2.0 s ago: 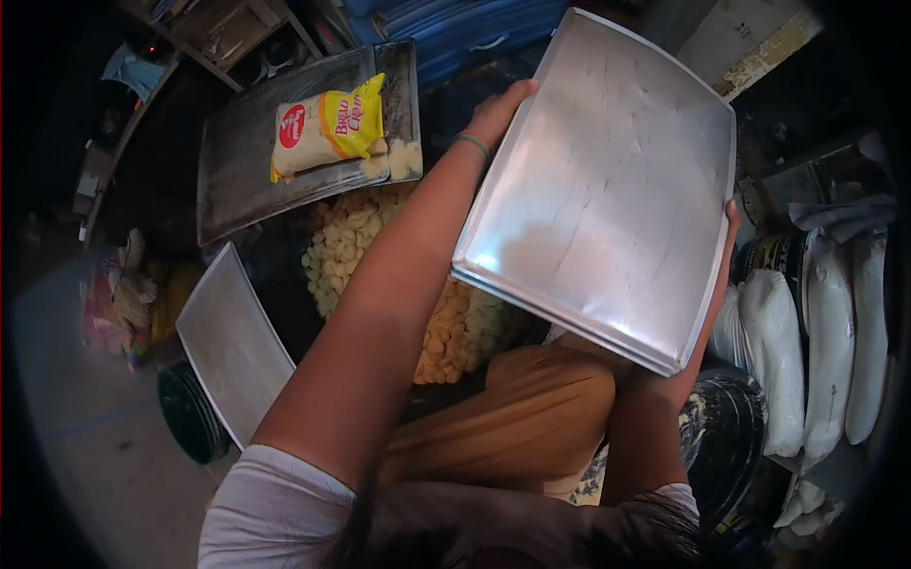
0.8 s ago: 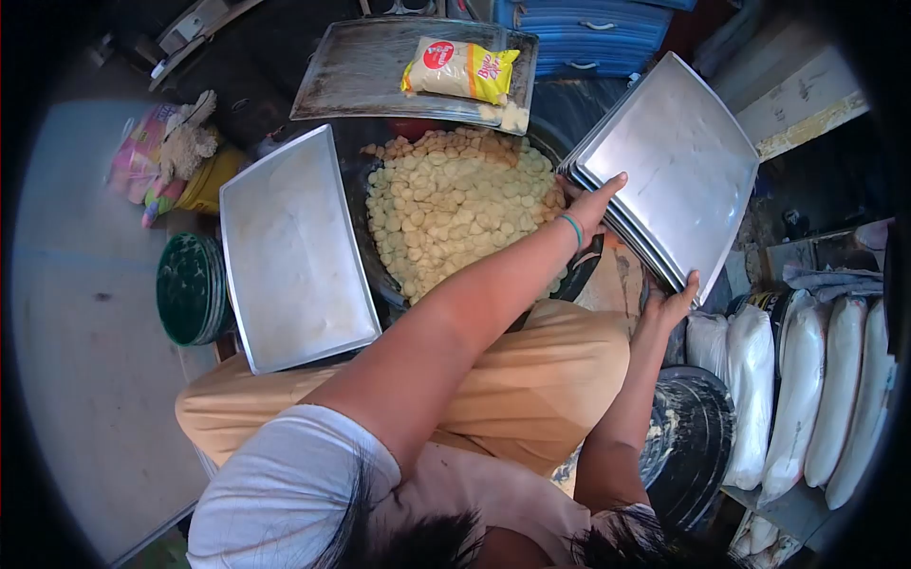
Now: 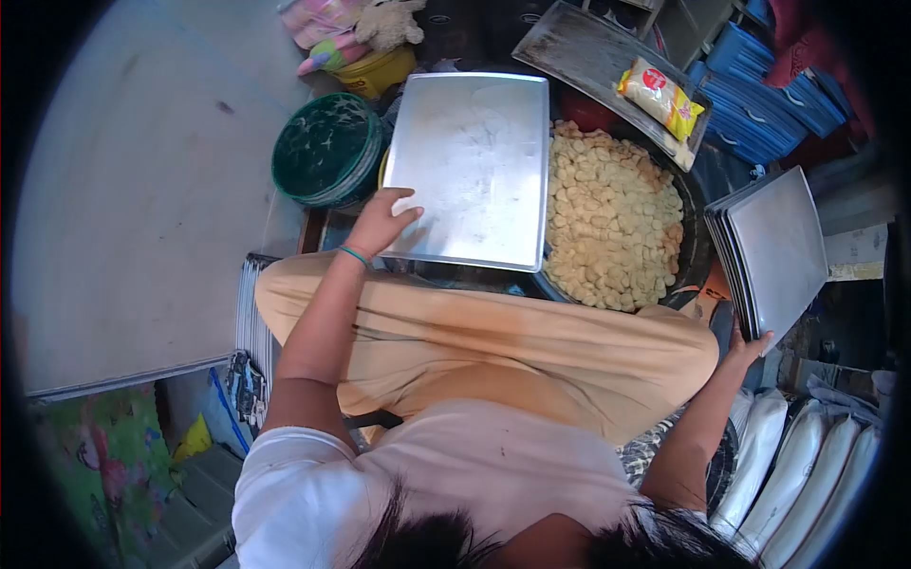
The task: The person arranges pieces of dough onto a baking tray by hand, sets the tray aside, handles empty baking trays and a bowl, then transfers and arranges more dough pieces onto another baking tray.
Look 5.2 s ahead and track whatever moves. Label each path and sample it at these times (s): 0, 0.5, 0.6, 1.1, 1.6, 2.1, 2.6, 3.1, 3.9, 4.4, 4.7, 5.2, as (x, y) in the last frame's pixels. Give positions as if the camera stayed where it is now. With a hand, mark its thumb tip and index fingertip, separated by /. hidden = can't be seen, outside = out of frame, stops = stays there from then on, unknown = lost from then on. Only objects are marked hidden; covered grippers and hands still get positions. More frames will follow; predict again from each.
silver baking tray: (470, 171) (474, 173) (478, 178) (458, 183) (448, 176) (454, 170) stops
handful of dough pieces: hidden hidden hidden hidden hidden hidden hidden (584, 222) (462, 138) (443, 169) (451, 165) (451, 165)
oval dough piece: hidden hidden hidden hidden hidden hidden hidden hidden hidden hidden (424, 103) (456, 96)
left hand: (420, 215)/(411, 195) (377, 185)/(367, 170) (390, 181)/(373, 161) (382, 184)/(376, 176) (516, 217)/(518, 194) (588, 165)/(561, 143) (590, 210)/(593, 191) (572, 221)/(587, 195) (451, 150)/(453, 116) (424, 140)/(428, 127) (415, 104)/(415, 97) (411, 90)/(418, 79)
right hand: (771, 332)/(761, 318) (693, 210)/(708, 199) (583, 203)/(605, 180) (498, 220)/(512, 208) (588, 255)/(608, 254) (602, 185)/(627, 167) (612, 196)/(621, 180) (583, 241)/(588, 209) (464, 151)/(465, 116) (442, 138)/(451, 118) (446, 100)/(451, 92) (464, 102)/(463, 82)

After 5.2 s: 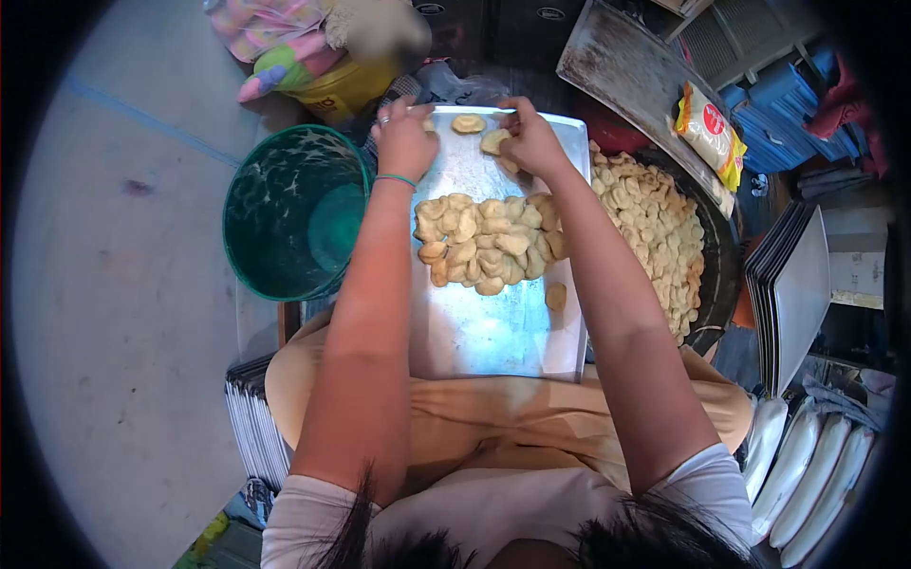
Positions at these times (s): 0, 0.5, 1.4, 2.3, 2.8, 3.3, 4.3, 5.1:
oval dough piece: (495, 141) (519, 146) (519, 146) (519, 146) (519, 146) (519, 146) (522, 131) (526, 132)
left hand: (424, 126)/(433, 107) (490, 141)/(497, 120) (602, 330)/(620, 309) (606, 333)/(623, 311) (613, 340)/(629, 319) (618, 345)/(633, 324) (461, 133)/(468, 112) (518, 142)/(527, 126)
right hand: (504, 145)/(500, 113) (561, 162)/(581, 118) (711, 267)/(747, 267) (723, 276)/(755, 278) (729, 278)/(760, 283) (736, 282)/(767, 291) (511, 145)/(514, 115) (554, 185)/(550, 169)

